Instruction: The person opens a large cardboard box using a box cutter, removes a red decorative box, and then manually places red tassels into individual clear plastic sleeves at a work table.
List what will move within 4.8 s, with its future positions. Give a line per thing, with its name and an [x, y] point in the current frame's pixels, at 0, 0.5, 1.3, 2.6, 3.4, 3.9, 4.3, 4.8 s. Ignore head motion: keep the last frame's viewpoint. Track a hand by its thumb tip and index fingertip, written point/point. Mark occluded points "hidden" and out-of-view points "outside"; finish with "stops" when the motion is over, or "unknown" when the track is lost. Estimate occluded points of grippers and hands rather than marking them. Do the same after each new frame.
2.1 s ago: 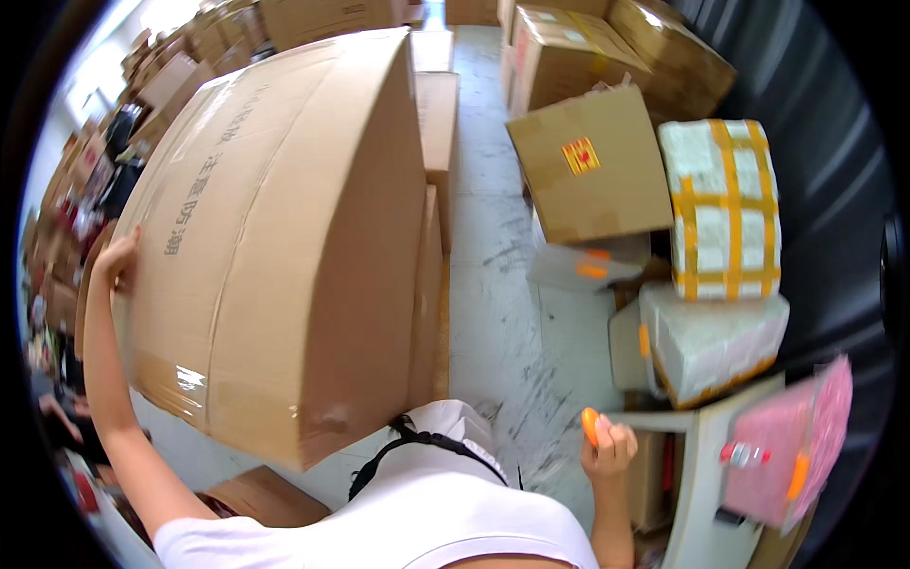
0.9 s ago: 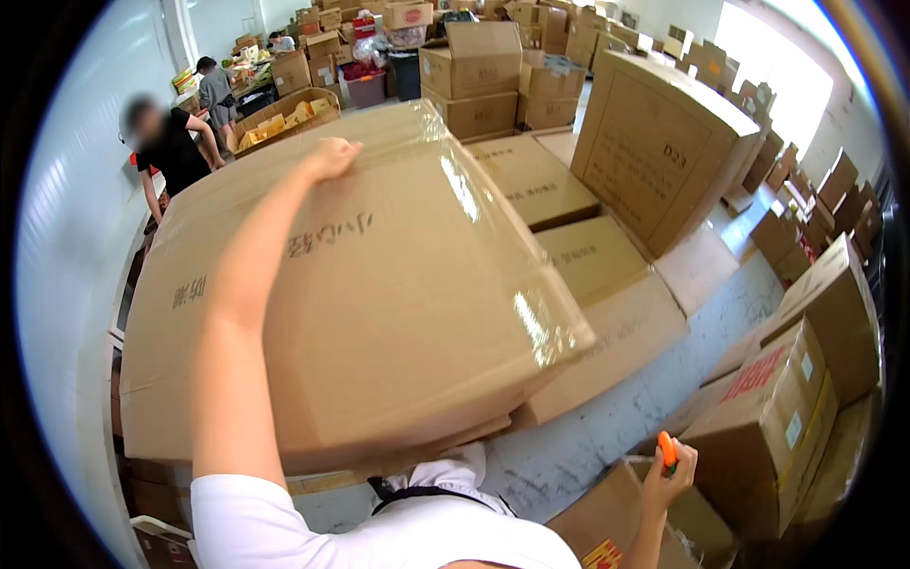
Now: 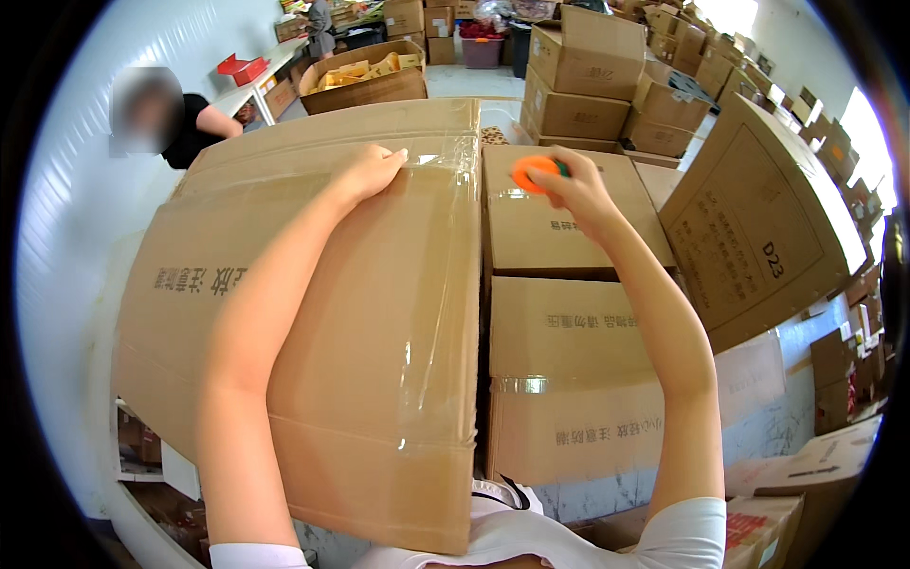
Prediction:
large cardboard box: [320, 306] [320, 306] [320, 306] [321, 303] [300, 361] [289, 396] [296, 362] [305, 325]
orange box cutter: [537, 174] [487, 169] [489, 212] [482, 151] [502, 188] [484, 120] [464, 52] [460, 25]
left hand: [401, 153]/[382, 182] [395, 158]/[384, 185] [393, 156]/[375, 180] [373, 129]/[361, 155] unknown
right hand: [532, 175]/[535, 175] [486, 166]/[481, 170] [490, 200]/[483, 209] [474, 146]/[462, 143] [470, 219]/[488, 204] [436, 270]/[438, 278] [440, 28]/[467, 13] [434, 30]/[462, 18]

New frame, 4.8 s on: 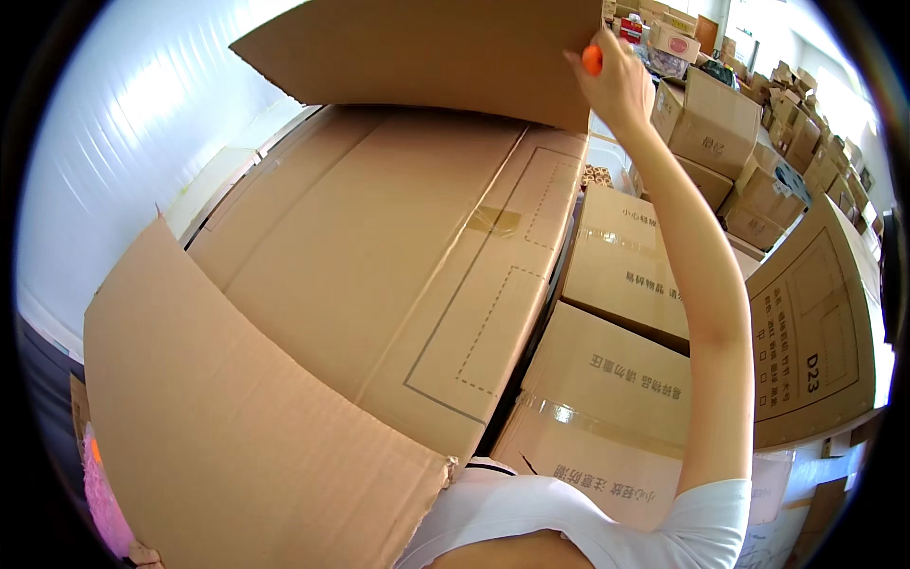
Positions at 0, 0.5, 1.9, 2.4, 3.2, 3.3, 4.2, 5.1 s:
large cardboard box: [384, 270] [380, 247] [348, 288] [393, 258] [375, 336] [363, 360] [227, 560] [382, 356]
orange box cutter: [593, 60] [521, 112] [557, 84] [573, 100] [452, 346] [466, 365] [600, 486] [635, 508]
left hand: [151, 516]/[149, 510] [154, 512]/[151, 505] outside/[231, 567] [271, 549]/[258, 538] [282, 396]/[284, 397] [306, 437]/[308, 423] [338, 456]/[305, 418] [349, 481]/[343, 480]
right hand: [571, 58]/[596, 54] [525, 103]/[516, 79] [550, 80]/[560, 80] [566, 100]/[570, 97] [434, 362]/[442, 344] [444, 369]/[444, 349] [619, 440]/[600, 482] [630, 484]/[658, 470]

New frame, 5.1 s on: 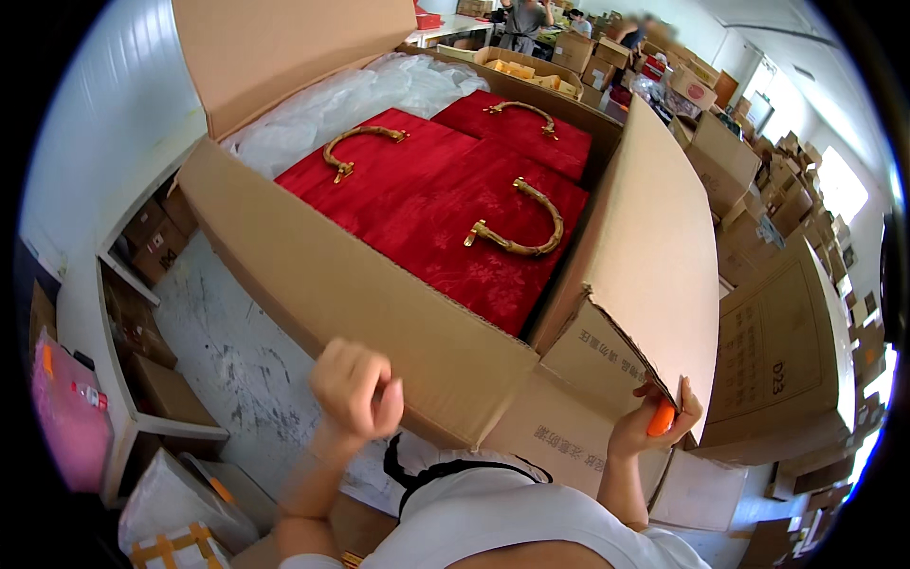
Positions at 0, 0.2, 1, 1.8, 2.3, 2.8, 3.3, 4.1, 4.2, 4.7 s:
large cardboard box: [441, 249] [441, 230] [441, 237] [444, 249] [457, 260] [458, 309] [423, 292] [435, 293] [436, 282] [463, 296]
orange box cutter: [661, 418] [664, 417] [601, 417] [627, 432] [634, 440] stops
red decorative box with bamboo handle: [491, 235] [491, 235] [491, 235] [480, 224] [489, 194] [489, 93] [382, 103] [372, 103] [376, 100] [384, 80]
left hand: [392, 371]/[383, 371] [424, 268]/[400, 262] [415, 277]/[399, 279] [486, 263]/[490, 242] [523, 148]/[499, 158] outside outside outside outside outside
right hand: [655, 396]/[680, 378] [660, 394]/[685, 378] [602, 396]/[639, 387] [641, 406]/[648, 406] [656, 408]/[661, 409] stops

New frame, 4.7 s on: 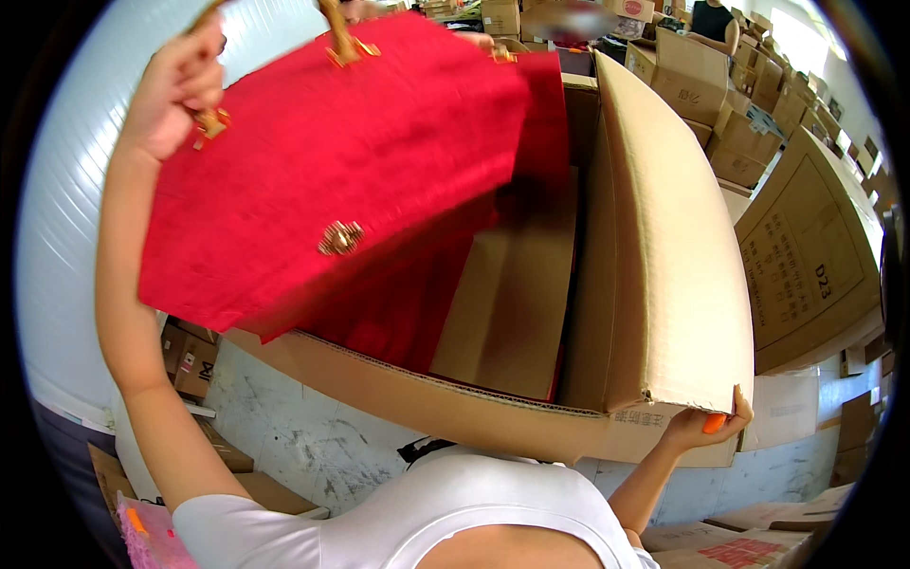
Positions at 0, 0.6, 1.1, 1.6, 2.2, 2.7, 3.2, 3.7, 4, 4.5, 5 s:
large cardboard box: [498, 306] [529, 285] [429, 261] [392, 251] stops
orange box cutter: [714, 421] [721, 411] hidden hidden [293, 381] [242, 374] [240, 369] [232, 350] [221, 331] [257, 313] [254, 299]
red decorative box with bamboo handle: [334, 178] [196, 310] [146, 429] [137, 440] [142, 467] [113, 390] [138, 365] [136, 315] [131, 291] [143, 280] [141, 282]
right hand: [718, 391]/[728, 387] [713, 379]/[733, 368] [313, 299]/[335, 244] [138, 313]/[139, 291] [266, 340]/[271, 322] [234, 376]/[245, 371] [235, 373]/[240, 378] [224, 351]/[234, 353] [214, 332]/[222, 333] [251, 313]/[256, 318] [248, 299]/[254, 305]

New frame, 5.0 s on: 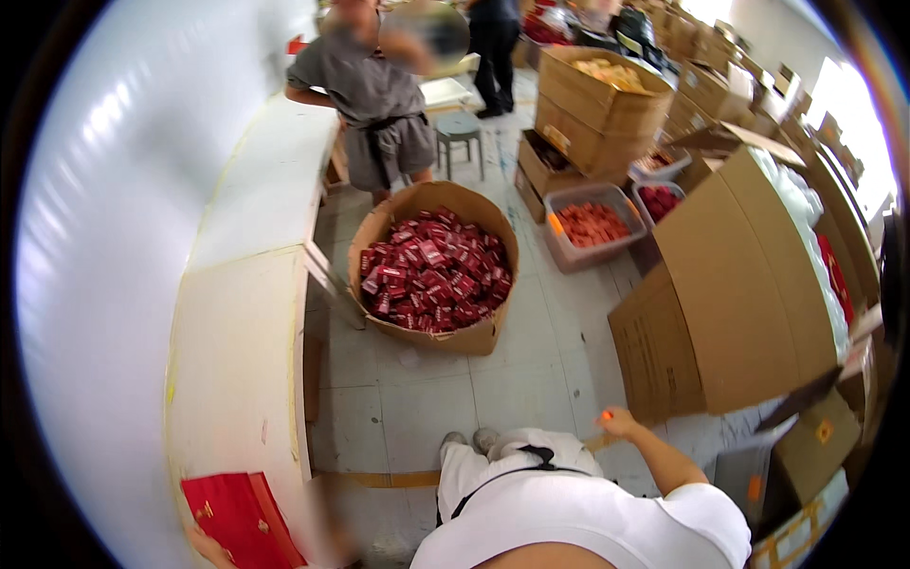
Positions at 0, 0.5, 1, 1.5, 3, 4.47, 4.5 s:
orange box cutter: [606, 417] [607, 421] [657, 286] [605, 169] [525, 40] [483, 12] [480, 12]
red decorative box with bamboo handle: [245, 523] [251, 475] [272, 389] [330, 246] hidden hidden hidden
left hand: [201, 522]/[198, 520] [216, 445]/[199, 445] [523, 327]/[525, 317] [549, 221]/[546, 218] [530, 56]/[532, 61] [486, 20]/[488, 25] [484, 21]/[486, 26]
right hand: [596, 423]/[604, 425] [596, 425]/[601, 431] [641, 302]/[644, 309] [600, 190]/[598, 195] [536, 52]/[535, 55] [485, 18]/[483, 20] [484, 17]/[481, 19]

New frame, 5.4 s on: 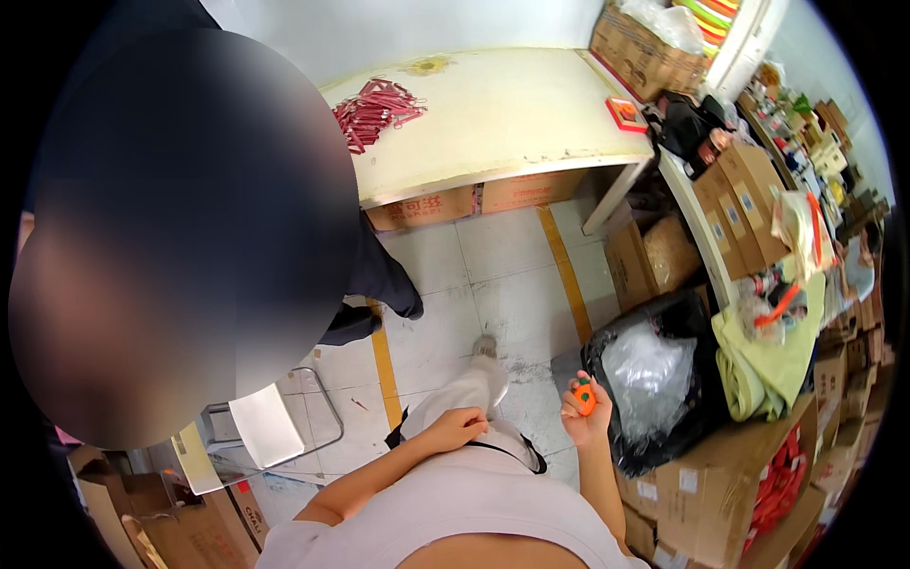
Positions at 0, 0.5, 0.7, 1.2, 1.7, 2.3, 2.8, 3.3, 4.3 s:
orange box cutter: [583, 398] [623, 237] [632, 200] [627, 117] stops
red tassel: hidden hidden hidden [400, 130] [400, 130] [425, 124] [513, 72] [532, 72] [409, 84]
left hand: [487, 426]/[484, 429] [520, 242]/[517, 246] [509, 218]/[506, 223] [519, 170]/[517, 177] [408, 151]/[404, 158] [427, 123]/[429, 126] [499, 73]/[512, 75] [509, 85]/[518, 89] [400, 108]/[399, 102]
right hand: [593, 382]/[584, 374] [626, 230]/[617, 228] [633, 194]/[628, 195] [628, 126]/[633, 119] [628, 120]/[635, 115] [589, 121]/[589, 116] [534, 83]/[530, 82] [550, 70]/[556, 74] [433, 77]/[451, 78]

